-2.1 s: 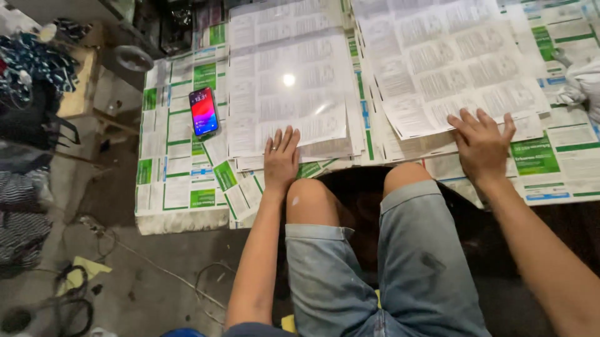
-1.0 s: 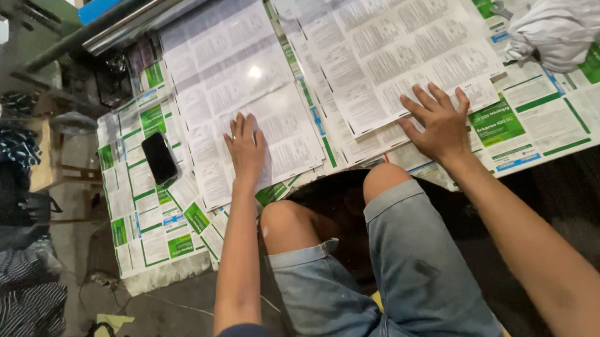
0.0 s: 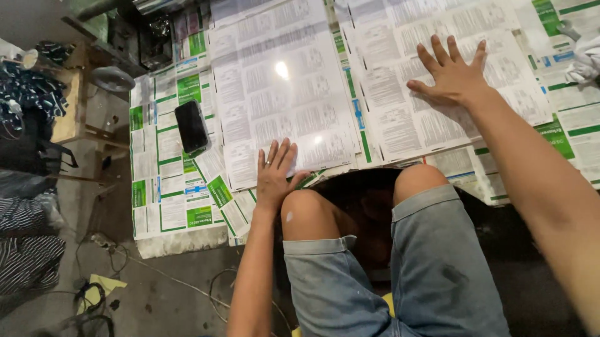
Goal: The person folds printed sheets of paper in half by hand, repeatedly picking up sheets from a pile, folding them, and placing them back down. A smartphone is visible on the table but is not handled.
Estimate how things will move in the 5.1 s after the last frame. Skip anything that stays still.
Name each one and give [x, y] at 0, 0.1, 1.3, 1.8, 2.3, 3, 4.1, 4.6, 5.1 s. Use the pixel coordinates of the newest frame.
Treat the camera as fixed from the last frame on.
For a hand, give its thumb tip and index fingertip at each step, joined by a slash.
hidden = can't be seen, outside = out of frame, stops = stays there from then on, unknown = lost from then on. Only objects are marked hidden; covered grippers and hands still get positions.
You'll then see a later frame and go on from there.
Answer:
printed paper sheet: [279, 94] [281, 93] [284, 88] [282, 61] [275, 44] [250, 27] hidden hidden hidden
printed paper sheet: [445, 89] [445, 87] [443, 57] [457, 49] [448, 49] [417, 17] outside hidden hidden
printed paper sheet: hidden hidden hidden [309, 142] [309, 142] [274, 105] [280, 86] [262, 75] [278, 80]
printed paper sheet: hidden hidden hidden hidden hidden [440, 125] [442, 74] [454, 29] [441, 49]
left hand: [308, 173]/[293, 145] [308, 171]/[293, 144] [292, 165]/[291, 147] [292, 137]/[290, 119] [290, 114]/[286, 91] [302, 163]/[294, 147] [289, 156]/[289, 149] [263, 137]/[264, 128] [287, 157]/[291, 145]
right hand: [409, 86]/[420, 44] [410, 98]/[421, 53] [456, 136]/[453, 124] [457, 130]/[454, 115] [459, 133]/[454, 116] [445, 110]/[443, 90] [436, 151]/[422, 107] [451, 101]/[467, 94] [440, 139]/[432, 124]

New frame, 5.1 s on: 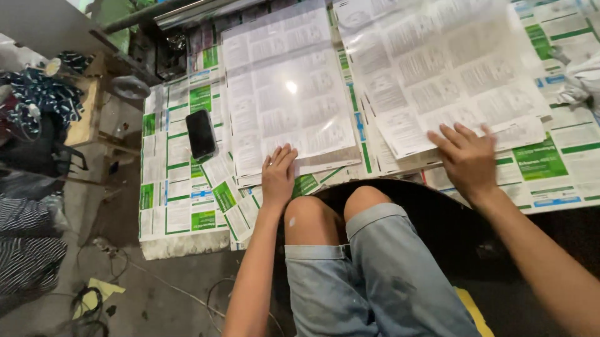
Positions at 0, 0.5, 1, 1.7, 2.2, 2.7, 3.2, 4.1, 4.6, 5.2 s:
printed paper sheet: [286, 89] [290, 62] [278, 38] [263, 27] hidden hidden hidden hidden hidden hidden
printed paper sheet: [441, 66] [438, 55] [433, 46] [410, 18] [407, 8] hidden hidden hidden hidden hidden
printed paper sheet: hidden [305, 127] [305, 127] [248, 108] [251, 111] [267, 101] [267, 95] [282, 64] [276, 50] hidden
printed paper sheet: hidden hidden hidden [449, 117] [440, 90] [444, 86] [439, 53] [444, 62] [451, 62] [407, 24]
printed paper sheet: hidden hidden hidden hidden hidden hidden hidden [293, 139] [293, 139] [239, 125]
left hand: [291, 164]/[295, 152] [293, 131]/[295, 122] [301, 131]/[295, 114] [305, 165]/[299, 157] [295, 161]/[295, 157] [291, 152]/[289, 150] [290, 162]/[295, 153] [297, 124]/[298, 114] [310, 165]/[299, 140] [303, 163]/[298, 155]
right hand: [439, 151]/[431, 136] [442, 142]/[435, 123] [438, 141]/[434, 119] [403, 103]/[413, 68] [410, 143]/[416, 94] [446, 174]/[427, 130] [446, 139]/[437, 124] [446, 148]/[445, 130] [435, 147]/[443, 121] [413, 113]/[420, 76]

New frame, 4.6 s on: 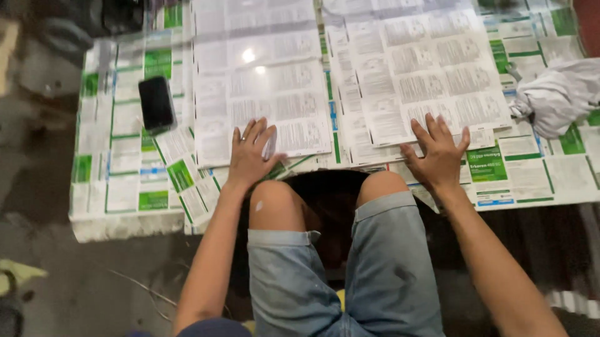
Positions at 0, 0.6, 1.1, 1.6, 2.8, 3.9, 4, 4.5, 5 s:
printed paper sheet: [427, 66] [389, 22] [396, 19] [388, 3] hidden hidden hidden hidden hidden
printed paper sheet: [262, 112] [212, 105] [242, 84] [243, 91] [270, 59] [261, 30] [261, 28] [239, 12] [239, 12]
printed paper sheet: hidden [410, 112] [410, 112] [405, 88] [415, 65] [405, 42] [403, 39] [376, 36] outside
printed paper sheet: hidden hidden hidden hidden [277, 128] [277, 128] [277, 128] [258, 101] [247, 86]
left hand: [282, 155]/[272, 128] [275, 152]/[270, 143] [270, 154]/[269, 143] [265, 150]/[265, 138] [264, 136]/[267, 123] [270, 123]/[259, 100] [272, 119]/[256, 97] [274, 170]/[260, 146] [262, 158]/[262, 149]
right hand: [403, 146]/[412, 122] [385, 112]/[394, 77] [373, 103]/[386, 65] [406, 159]/[396, 125] [405, 146]/[405, 124] [396, 148]/[402, 120] [397, 145]/[403, 117] [379, 114]/[390, 80] [375, 131]/[385, 85]

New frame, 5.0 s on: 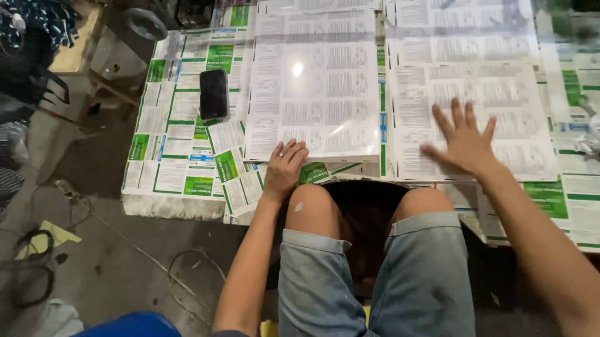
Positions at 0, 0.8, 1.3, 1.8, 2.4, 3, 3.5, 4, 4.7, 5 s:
printed paper sheet: [314, 86] [313, 82] [315, 79] [318, 78] [319, 75] [311, 63] hidden hidden hidden hidden
printed paper sheet: [469, 122] [485, 107] [489, 82] [511, 98] [496, 107] [470, 87] [422, 65] [416, 41] hidden hidden
printed paper sheet: hidden hidden hidden hidden [316, 148] [316, 148] [307, 98] [304, 93] stops
printed paper sheet: hidden hidden hidden hidden hidden hidden [461, 151] [461, 151] [456, 81] [474, 75]
left hand: [304, 158]/[305, 150] [302, 151]/[301, 150] [300, 150]/[303, 137] [299, 154]/[304, 139] [305, 129]/[310, 117] [317, 117]/[314, 96] [305, 156]/[298, 141] [290, 149]/[293, 142] [292, 147]/[291, 141] [279, 152]/[285, 142]
right hand: [421, 150]/[439, 106] [464, 159]/[474, 157] [484, 127]/[489, 126] [456, 162]/[455, 159] [457, 164]/[456, 151] [465, 158]/[464, 139] [442, 140]/[459, 107] [431, 98]/[448, 68] [468, 155]/[460, 138] [480, 141]/[469, 129]

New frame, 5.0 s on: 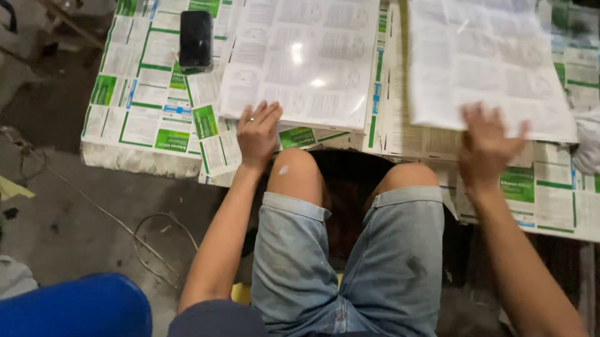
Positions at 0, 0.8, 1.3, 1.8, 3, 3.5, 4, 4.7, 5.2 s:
printed paper sheet: [300, 54] [318, 34] [312, 28] [317, 9] hidden hidden hidden hidden hidden
printed paper sheet: [483, 61] [479, 89] [472, 82] [480, 66] [469, 28] hidden hidden hidden hidden
printed paper sheet: hidden [335, 94] [335, 94] [335, 94] [318, 39] [313, 47] [314, 28] [318, 27] [315, 11]
printed paper sheet: hidden hidden hidden hidden [463, 108] [462, 83] [496, 60] [470, 72] [471, 62]
left hand: [271, 118]/[279, 108] [292, 93]/[296, 87] [298, 82]/[297, 63] [312, 77]/[302, 47] [292, 116]/[294, 111] [293, 113]/[292, 111] [282, 103]/[287, 89] [294, 107]/[296, 93] [302, 74]/[302, 57]
right hand: [475, 131]/[467, 117] [440, 146]/[446, 135] [436, 144]/[450, 134] [443, 143]/[458, 131] [431, 100]/[454, 67] [442, 167]/[442, 126] [509, 123]/[509, 119] [432, 150]/[445, 132] [432, 148]/[448, 127]

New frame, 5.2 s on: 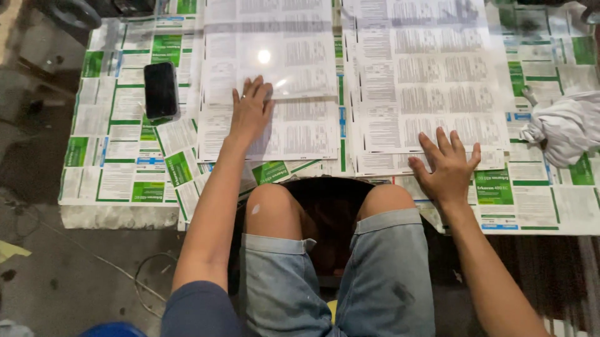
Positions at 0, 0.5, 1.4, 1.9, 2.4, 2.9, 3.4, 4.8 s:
printed paper sheet: [270, 45] [261, 26] hidden hidden hidden hidden hidden hidden
printed paper sheet: [429, 73] [423, 66] [411, 31] [420, 11] hidden hidden hidden hidden
printed paper sheet: [277, 129] [277, 129] [247, 82] [257, 82] [252, 82] [238, 64] [260, 66] [269, 7]
printed paper sheet: hidden hidden [423, 118] [429, 92] [423, 71] [440, 47] [434, 67] [431, 65]
left hand: [271, 103]/[268, 86] [270, 142]/[261, 120] [261, 151]/[257, 136] [260, 143]/[259, 136] [257, 144]/[255, 140] [236, 111]/[231, 108] [252, 131]/[262, 122] [270, 153]/[253, 129]
right hand: [409, 159]/[421, 136] [413, 157]/[425, 136] [399, 96]/[414, 62] [419, 172]/[422, 122] [433, 148]/[431, 143] [472, 100]/[473, 95] [428, 143]/[423, 133] [432, 146]/[427, 132]

